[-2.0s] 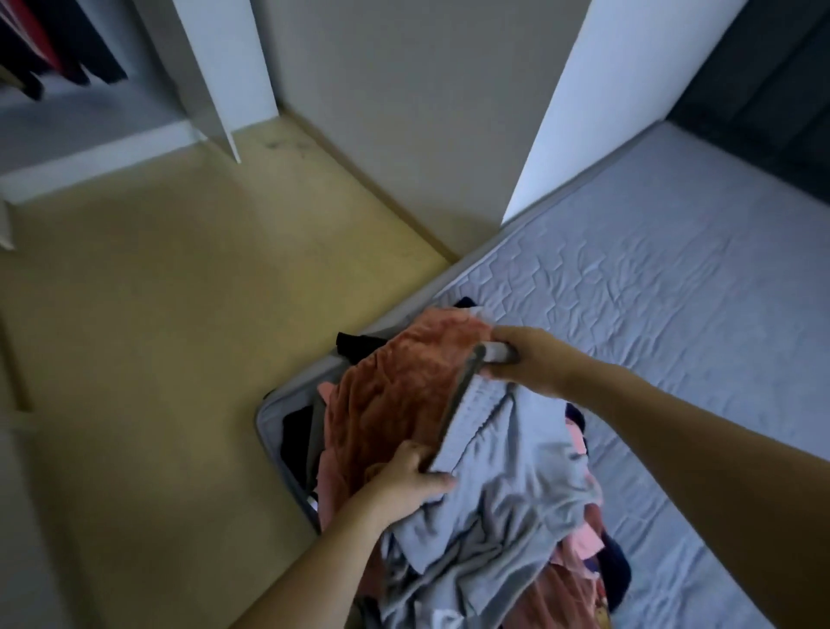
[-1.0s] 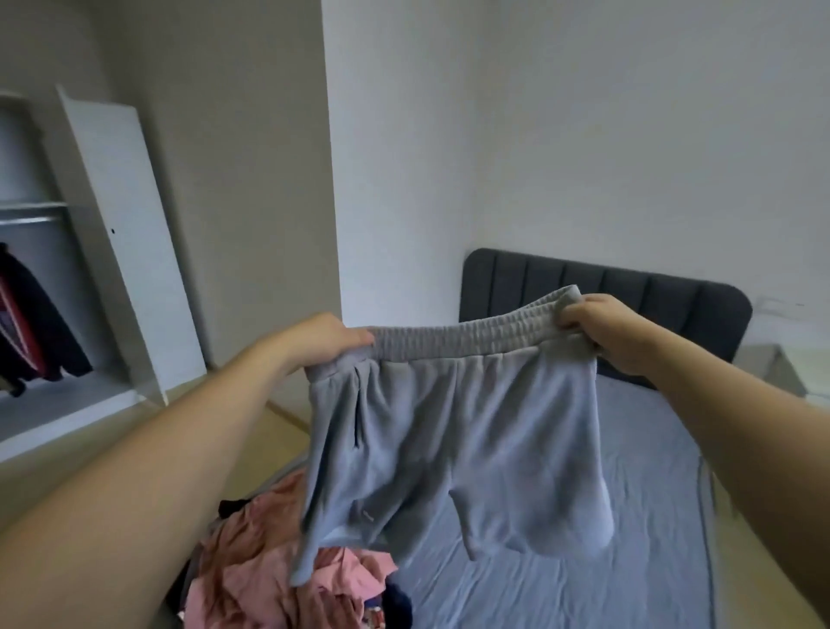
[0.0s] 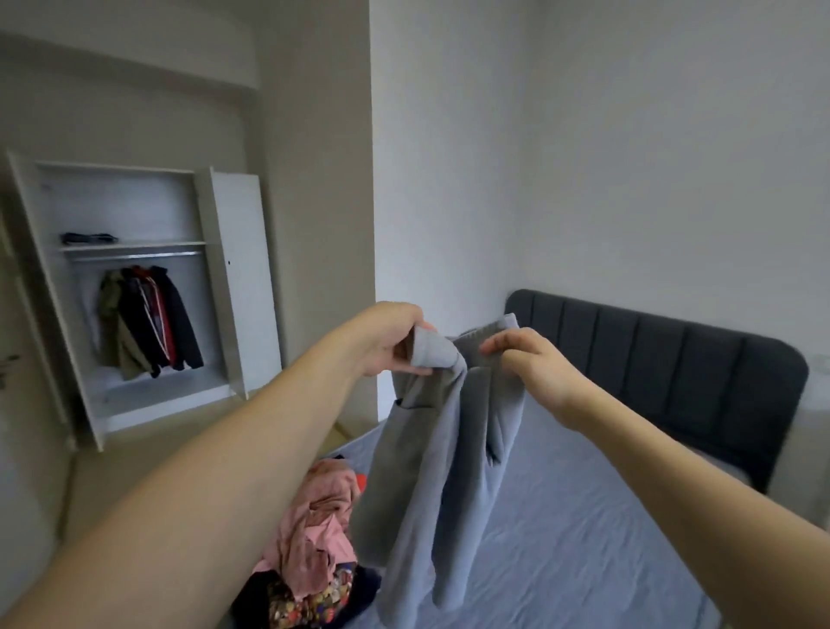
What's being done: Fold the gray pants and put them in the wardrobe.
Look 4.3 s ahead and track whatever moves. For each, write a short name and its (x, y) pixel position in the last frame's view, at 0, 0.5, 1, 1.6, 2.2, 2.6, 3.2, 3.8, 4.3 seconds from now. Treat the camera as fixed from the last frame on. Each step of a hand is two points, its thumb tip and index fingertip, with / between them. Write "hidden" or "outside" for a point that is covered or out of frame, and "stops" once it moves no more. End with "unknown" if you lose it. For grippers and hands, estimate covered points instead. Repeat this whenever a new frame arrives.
gray shorts: (441, 460) (553, 515) (377, 583) outside outside outside outside outside outside
left hand: (420, 332)/(431, 331) (455, 424)/(442, 424) (335, 461)/(327, 455) (420, 525)/(421, 520) outside outside outside outside outside
right hand: (500, 359)/(480, 353) (519, 333)/(510, 351) (439, 498)/(440, 486) (490, 601)/(481, 598) outside outside outside outside outside

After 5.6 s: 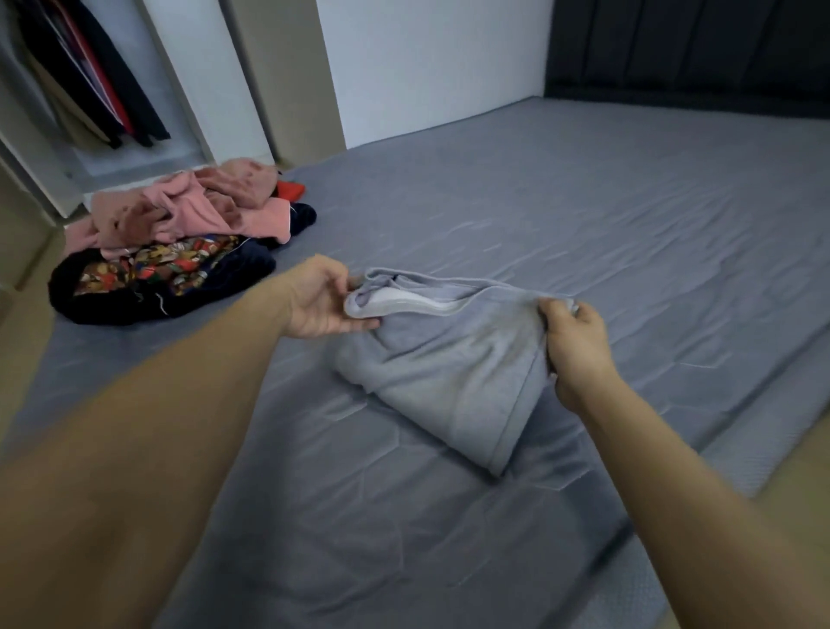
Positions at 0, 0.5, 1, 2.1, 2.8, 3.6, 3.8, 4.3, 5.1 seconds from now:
gray shorts: (456, 363) (458, 356) (449, 365) hidden hidden outside outside outside outside
left hand: (344, 299)/(378, 291) (383, 264)/(374, 282) (387, 352)/(376, 346) unknown
right hand: (542, 302)/(551, 313) (549, 322)/(545, 319) (469, 336)/(471, 333) unknown

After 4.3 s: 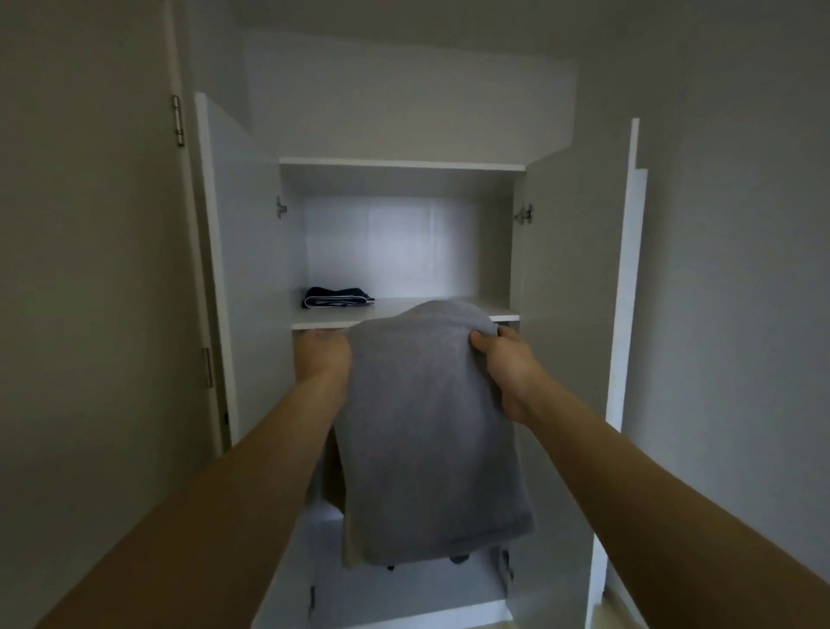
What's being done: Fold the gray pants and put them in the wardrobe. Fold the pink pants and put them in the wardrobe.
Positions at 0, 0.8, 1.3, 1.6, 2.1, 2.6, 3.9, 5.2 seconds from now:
gray shorts: (428, 434) (406, 288) (423, 305) (412, 304) (416, 298) (412, 297) stops
left hand: (330, 341)/(339, 341) (373, 243)/(370, 244) (427, 289)/(418, 282) (433, 300)/(421, 301) (415, 298)/(409, 296) (405, 300)/(406, 297) (510, 322)/(513, 306) unknown
right hand: (473, 329)/(475, 324) (433, 253)/(433, 255) (448, 297)/(462, 295) (433, 293)/(434, 293) (431, 301)/(439, 303) (425, 297)/(430, 300) (547, 337)/(560, 317) unknown

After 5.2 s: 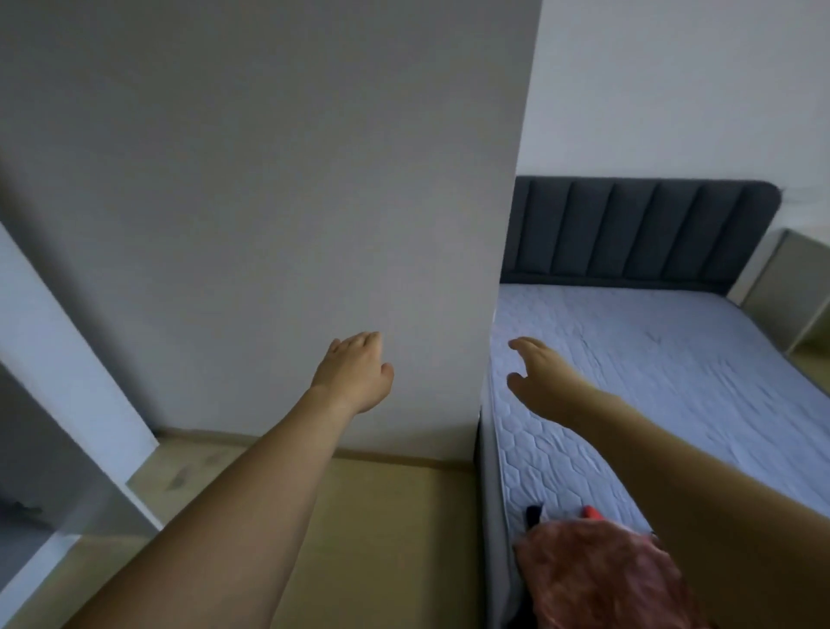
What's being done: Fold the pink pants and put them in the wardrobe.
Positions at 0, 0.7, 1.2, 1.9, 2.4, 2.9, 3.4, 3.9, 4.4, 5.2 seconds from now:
pink fleece pants: (603, 577) (603, 577) (603, 577) outside (610, 628) outside outside outside hidden outside
left hand: (384, 359)/(375, 342) (549, 543)/(524, 533) outside outside outside outside outside/(780, 616) outside unknown
right hand: (509, 374)/(511, 338) (647, 496)/(628, 469) (740, 622)/(720, 609) (554, 572)/(548, 534) (536, 574)/(526, 547) (595, 585)/(590, 581) outside outside unknown

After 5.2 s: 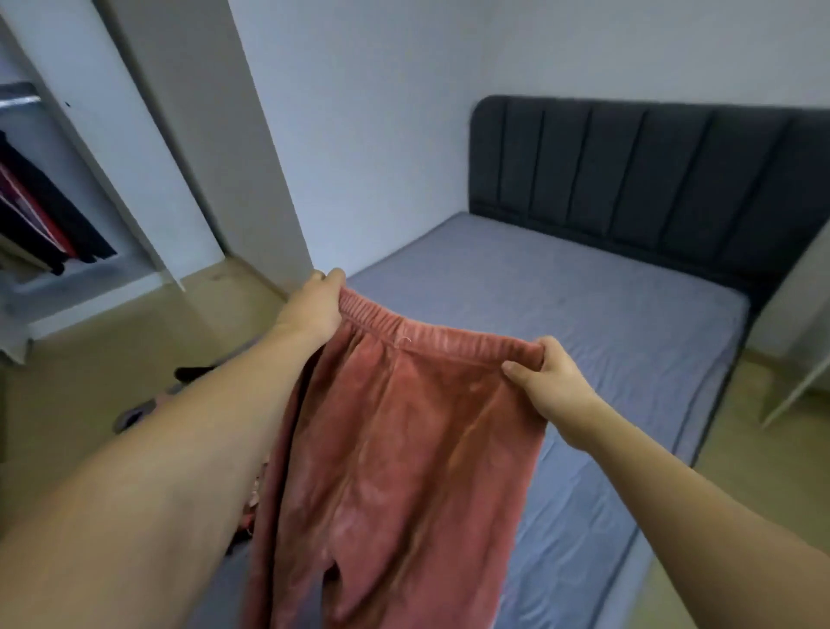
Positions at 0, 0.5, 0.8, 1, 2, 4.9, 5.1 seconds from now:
pink fleece pants: (396, 480) (496, 510) (478, 517) (477, 519) (462, 507) (510, 609) (475, 588)
left hand: (331, 298)/(336, 292) (476, 455)/(461, 442) (458, 484)/(437, 472) (456, 484)/(435, 470) (432, 465)/(420, 456) outside (399, 627)/(383, 619)
right hand: (504, 360)/(521, 360) (525, 468)/(530, 446) (508, 502)/(511, 479) (510, 502)/(512, 479) (480, 413)/(472, 399) (601, 456)/(591, 457) (543, 442)/(546, 438)

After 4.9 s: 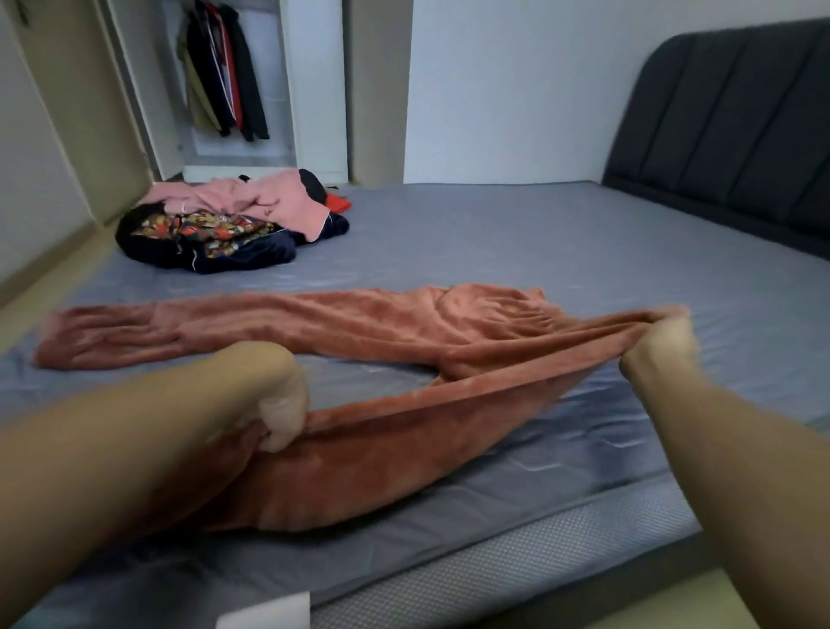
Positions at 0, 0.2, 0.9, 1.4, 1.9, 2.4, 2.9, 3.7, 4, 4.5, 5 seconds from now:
pink fleece pants: (383, 389) (357, 361) (386, 321) (399, 360) (369, 355) (348, 345) (346, 351) (407, 361) (486, 363) (516, 368) (524, 366)
left hand: (253, 445)/(237, 446) (228, 324)/(222, 318) (392, 342)/(395, 334) (440, 419)/(445, 374) (159, 342)/(132, 357) (166, 298)/(146, 307) (130, 291)/(119, 290) (309, 232)/(309, 238) (525, 187)/(526, 194) (494, 310)/(472, 303) (458, 324)/(457, 319)
right hand: (654, 313)/(636, 308) (563, 263)/(569, 254) (537, 311)/(561, 305) (521, 340)/(542, 325) (296, 334)/(306, 300) (315, 310)/(340, 302) (313, 318)/(334, 307) (456, 368)/(456, 370) (652, 353)/(619, 351) (648, 318)/(655, 338) (629, 340)/(663, 386)

